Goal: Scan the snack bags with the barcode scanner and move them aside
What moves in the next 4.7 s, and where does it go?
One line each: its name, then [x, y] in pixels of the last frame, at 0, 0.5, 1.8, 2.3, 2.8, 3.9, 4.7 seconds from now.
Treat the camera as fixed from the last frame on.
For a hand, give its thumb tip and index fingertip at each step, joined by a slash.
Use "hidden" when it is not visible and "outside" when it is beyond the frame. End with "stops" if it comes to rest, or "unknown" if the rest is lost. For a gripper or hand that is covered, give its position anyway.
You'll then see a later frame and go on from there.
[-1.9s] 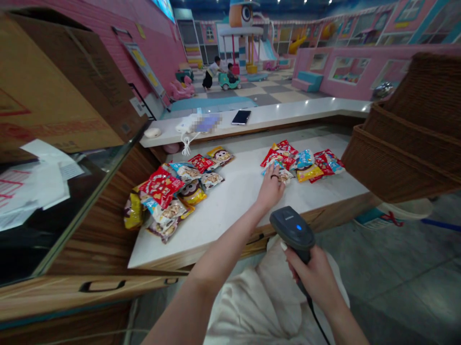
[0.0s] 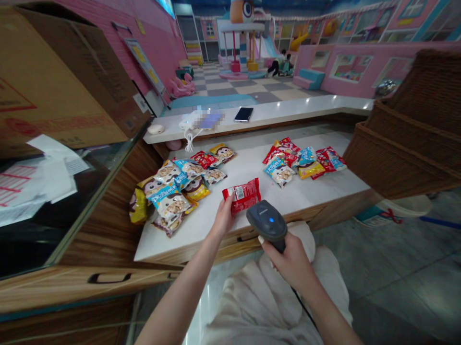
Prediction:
dark gray barcode scanner: [267, 223] [273, 225] [279, 225] [282, 226] [278, 226] [285, 223] [288, 219]
red snack bag: [243, 196] [243, 194] [267, 170] stops
blue and white snack bag: [189, 169] [189, 169] [186, 167] [206, 167] [240, 188] [254, 176] [284, 162]
left hand: [234, 191]/[241, 191] [234, 190]/[240, 191] [201, 178]/[199, 159] [208, 170]/[205, 161] [234, 190]/[234, 188] [248, 182]/[248, 176] [240, 158]/[233, 145]
right hand: [264, 241]/[263, 241] [269, 243]/[269, 245] [274, 244]/[277, 249] [275, 244]/[278, 248] [271, 243]/[274, 247] [279, 239]/[281, 243] [281, 235]/[285, 240]

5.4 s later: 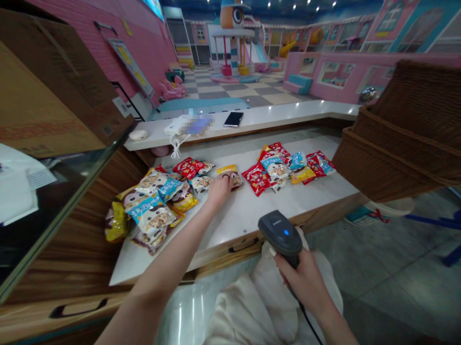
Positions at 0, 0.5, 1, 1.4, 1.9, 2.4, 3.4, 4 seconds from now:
dark gray barcode scanner: [281, 235] [282, 239] [268, 237] [260, 233] [268, 236] [287, 235] [278, 234] [275, 237]
yellow and brown snack bag: [230, 175] [233, 186] [235, 199] [236, 200] [235, 199] [277, 159] [279, 163] [279, 163]
red snack bag: [189, 168] [189, 168] [189, 168] [189, 168] [189, 168] [189, 168] [187, 167] [235, 198]
left hand: [233, 178]/[235, 174] [235, 195]/[236, 184] [225, 196]/[225, 195] [225, 197]/[227, 196] [223, 196]/[226, 195] [281, 167]/[279, 155] [203, 170]/[203, 165] [222, 194]/[225, 192]
right hand: [274, 254]/[278, 260] [274, 259]/[276, 263] [264, 257]/[266, 262] [256, 254]/[256, 255] [265, 257]/[264, 259] [281, 254]/[284, 260] [271, 253]/[274, 257] [270, 256]/[271, 260]

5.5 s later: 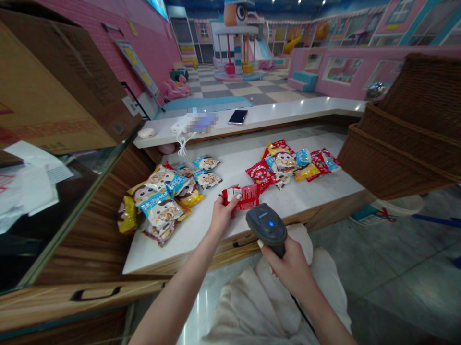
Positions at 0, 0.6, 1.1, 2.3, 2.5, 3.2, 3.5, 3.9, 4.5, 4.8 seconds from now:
dark gray barcode scanner: [267, 226] [264, 226] [266, 227] [278, 227] [278, 226] [274, 230] [267, 227] [265, 227] [267, 227] [275, 229]
red snack bag: [241, 197] [239, 198] [240, 197] [262, 164] stops
blue and white snack bag: [206, 163] [206, 163] [206, 163] [206, 163] [207, 161] [238, 191] [240, 194] [241, 196] [240, 196] [237, 186]
left hand: [239, 196]/[236, 190] [231, 191]/[235, 193] [228, 190]/[234, 193] [229, 163]/[220, 152] [218, 162]/[215, 157] [229, 190]/[230, 189] [229, 190]/[230, 190] [232, 192]/[236, 191] [230, 192]/[231, 193] [227, 183]/[229, 183]
right hand: [264, 245]/[263, 244] [261, 246]/[259, 244] [263, 247]/[263, 249] [273, 244]/[272, 246] [273, 243]/[271, 244] [270, 249]/[270, 251] [263, 246]/[262, 247] [262, 248]/[261, 251] [264, 247]/[262, 248] [271, 248]/[269, 248]

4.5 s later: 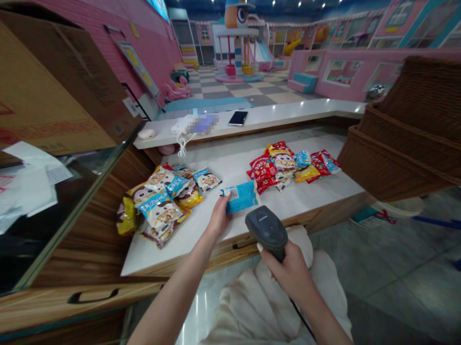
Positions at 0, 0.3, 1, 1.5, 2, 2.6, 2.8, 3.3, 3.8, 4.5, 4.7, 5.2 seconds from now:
dark gray barcode scanner: [267, 229] [275, 231] [284, 228] [276, 230] [278, 231] [279, 233] [279, 233] [270, 233] [264, 232] [280, 232] [284, 233] [271, 236]
blue and white snack bag: [240, 197] [237, 187] [264, 152] [242, 159] stops
blue and white snack bag: [207, 179] [207, 179] [207, 179] [205, 178] [226, 178] [249, 201] [252, 210] [239, 200] [239, 201] [260, 152] [264, 159] [259, 161]
left hand: [230, 193]/[231, 195] [227, 184]/[229, 185] [288, 162]/[279, 146] [223, 183]/[215, 173] [230, 184]/[226, 175] [257, 230]/[259, 202] [258, 233]/[261, 210] [225, 194]/[233, 191] [225, 194]/[233, 192] [269, 162]/[263, 151] [279, 168]/[269, 155] [204, 195]/[194, 176]
right hand: [263, 249]/[262, 250] [271, 250]/[269, 250] [279, 247]/[276, 246] [271, 249]/[268, 249] [273, 251]/[271, 252] [272, 252]/[271, 252] [273, 252]/[271, 253] [267, 252]/[265, 252] [263, 252]/[260, 252] [275, 251]/[274, 252] [278, 250]/[279, 253] [266, 256]/[267, 261]

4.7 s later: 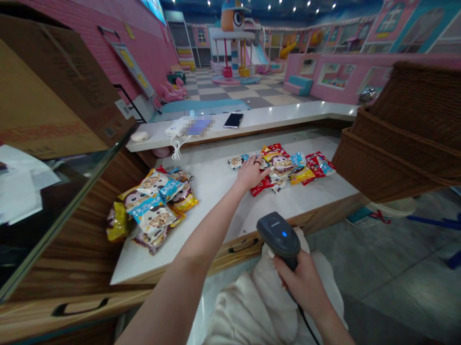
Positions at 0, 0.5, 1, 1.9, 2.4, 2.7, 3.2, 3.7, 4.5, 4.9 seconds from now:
dark gray barcode scanner: [279, 237] [266, 240] [263, 240] [263, 240] [260, 241] [260, 241] [269, 239] [272, 239] [259, 244] [261, 242]
blue and white snack bag: [161, 185] [161, 185] [163, 185] [225, 203] [225, 203] [225, 203] [232, 169] [232, 175] stops
blue and white snack bag: [152, 217] [152, 217] [152, 217] [152, 217] [152, 217] [152, 217] [152, 217] [152, 217] [170, 207] [214, 204]
left hand: [274, 170]/[264, 158] [198, 199]/[189, 180] [178, 194]/[166, 177] [224, 202]/[222, 199] [220, 201]/[220, 199] [219, 201]/[220, 199] [237, 174]/[233, 165] [240, 195]/[234, 177] [182, 219]/[172, 199] [204, 203]/[205, 201]
right hand: [273, 254]/[274, 258] [261, 261]/[262, 266] [256, 262]/[261, 270] [258, 261]/[260, 264] [257, 261]/[258, 267] [258, 261]/[257, 263] [265, 259]/[264, 259] [267, 259]/[269, 262] [255, 266]/[255, 267] [255, 263]/[257, 265]

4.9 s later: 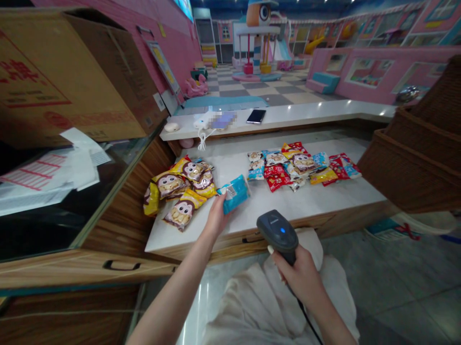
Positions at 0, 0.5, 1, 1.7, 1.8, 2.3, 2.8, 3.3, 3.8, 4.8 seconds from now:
dark gray barcode scanner: [278, 233] [273, 230] [271, 229] [290, 232] [291, 232] [285, 235] [281, 233] [282, 232] [268, 234] [285, 233]
blue and white snack bag: [234, 193] [245, 199] [256, 180] [270, 156] [275, 159] [269, 162] stops
yellow and brown snack bag: [184, 209] [184, 209] [184, 209] [184, 209] [184, 209] [184, 209] [187, 204] [239, 195] [243, 195] [258, 162]
left hand: [225, 192]/[226, 190] [235, 194]/[239, 193] unknown
right hand: [272, 250]/[273, 253] [268, 248]/[268, 250] [267, 248]/[266, 251] [285, 250]/[283, 251] [286, 250]/[284, 252] [279, 253]/[281, 258] [275, 252]/[275, 255] [276, 250]/[275, 251] [266, 253]/[264, 252] [281, 251]/[278, 251]

